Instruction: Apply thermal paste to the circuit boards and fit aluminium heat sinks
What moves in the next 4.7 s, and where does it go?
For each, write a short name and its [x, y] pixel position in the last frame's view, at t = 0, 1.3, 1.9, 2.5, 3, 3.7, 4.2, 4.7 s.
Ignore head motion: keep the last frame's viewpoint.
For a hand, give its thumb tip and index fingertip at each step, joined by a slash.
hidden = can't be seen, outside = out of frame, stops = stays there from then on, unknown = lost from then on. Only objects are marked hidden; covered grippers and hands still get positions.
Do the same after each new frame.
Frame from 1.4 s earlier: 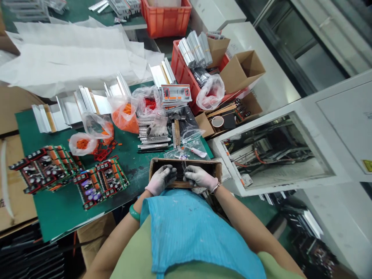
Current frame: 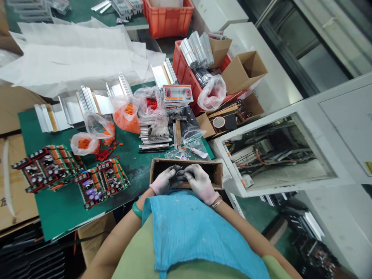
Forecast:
bunch of small black components with metal leads: [178, 174] [165, 171] [165, 172] [179, 177] [179, 176] [175, 174] [171, 174] [171, 172]
left hand: [178, 170]/[179, 168] [168, 169]/[165, 165] [167, 167]/[165, 165] [180, 170]/[178, 170] [181, 175]/[182, 172] [179, 174]/[177, 169] [176, 173]/[174, 169] [176, 171]/[173, 168]
right hand: [186, 174]/[184, 173] [180, 179]/[182, 173] [184, 173]/[184, 176] [180, 182]/[181, 183] [183, 177]/[182, 177] [189, 176]/[188, 172] [197, 177]/[195, 177] [190, 173]/[189, 175]

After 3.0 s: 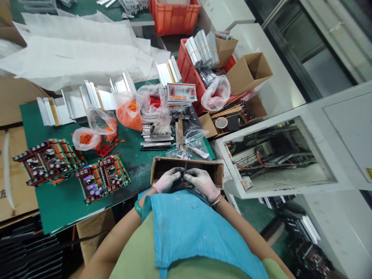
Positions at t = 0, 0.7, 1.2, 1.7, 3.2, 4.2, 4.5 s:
bunch of small black components with metal leads: [180, 175] [176, 173] [172, 172] [172, 171] [178, 174] [167, 174] [149, 175]
left hand: [182, 174]/[184, 171] [180, 173]/[178, 168] [177, 171]/[175, 168] [177, 170]/[174, 166] [180, 171]/[181, 169] [170, 177]/[170, 170] [151, 173]/[147, 169]
right hand: [184, 176]/[183, 176] [190, 175]/[188, 171] [197, 177]/[196, 177] [191, 173]/[190, 174] [182, 177]/[182, 178] [184, 173]/[179, 168] [168, 180]/[165, 170]

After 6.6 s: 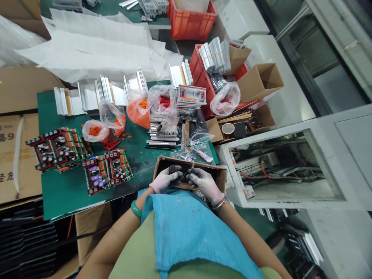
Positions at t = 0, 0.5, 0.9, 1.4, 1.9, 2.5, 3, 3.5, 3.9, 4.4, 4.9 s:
bunch of small black components with metal leads: [176, 172] [179, 177] [179, 175] [177, 172] [176, 172] [169, 167] [171, 170] [155, 166] [155, 165] [163, 167] [176, 173]
left hand: [181, 175]/[179, 170] [183, 175]/[183, 173] [181, 172]/[181, 173] [183, 175]/[182, 169] [182, 173]/[182, 169] [172, 166]/[172, 161] [175, 173]/[175, 168] [155, 162]/[152, 157] [147, 157]/[153, 158] [165, 166]/[163, 162] [179, 173]/[181, 170]
right hand: [189, 175]/[188, 173] [185, 178]/[185, 179] [185, 177]/[185, 176] [189, 177]/[187, 174] [186, 179]/[179, 177] [172, 186]/[171, 165] [178, 177]/[176, 164] [174, 178]/[171, 171] [167, 177]/[169, 174] [180, 172]/[178, 174] [182, 176]/[182, 178]

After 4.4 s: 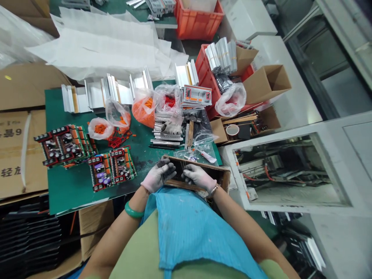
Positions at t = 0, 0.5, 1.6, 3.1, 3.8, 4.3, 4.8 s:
bunch of small black components with metal leads: [166, 167] [179, 173] [161, 167] [172, 170] [179, 174] [180, 173] [177, 173]
left hand: [169, 166]/[167, 161] [183, 173]/[185, 170] [165, 165]/[163, 162] [177, 169]/[175, 167] [183, 172]/[184, 172] [186, 176]/[188, 173] [181, 175]/[182, 171]
right hand: [183, 172]/[182, 173] [186, 176]/[185, 177] [188, 173]/[189, 173] [185, 173]/[184, 177] [190, 177]/[184, 176] [192, 178]/[185, 176] [187, 166]/[183, 164]

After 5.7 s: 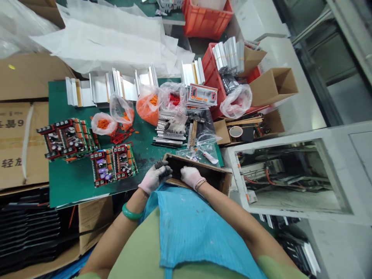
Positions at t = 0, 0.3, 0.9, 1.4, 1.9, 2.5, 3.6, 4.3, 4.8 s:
bunch of small black components with metal leads: [162, 167] [168, 169] [175, 171] [150, 165] [158, 165] [177, 172] [175, 173] [159, 178] [164, 181]
left hand: [168, 167]/[165, 163] [173, 166]/[171, 165] [180, 172]/[179, 169] [154, 162]/[152, 159] [162, 163]/[160, 160] [182, 175]/[183, 171] [177, 173]/[179, 170] [167, 180]/[166, 175] unknown
right hand: [184, 176]/[183, 176] [186, 174]/[185, 176] [187, 171]/[184, 172] [170, 175]/[172, 168] [181, 170]/[181, 174] [187, 171]/[185, 172] [181, 177]/[179, 176] [196, 184]/[187, 174] unknown

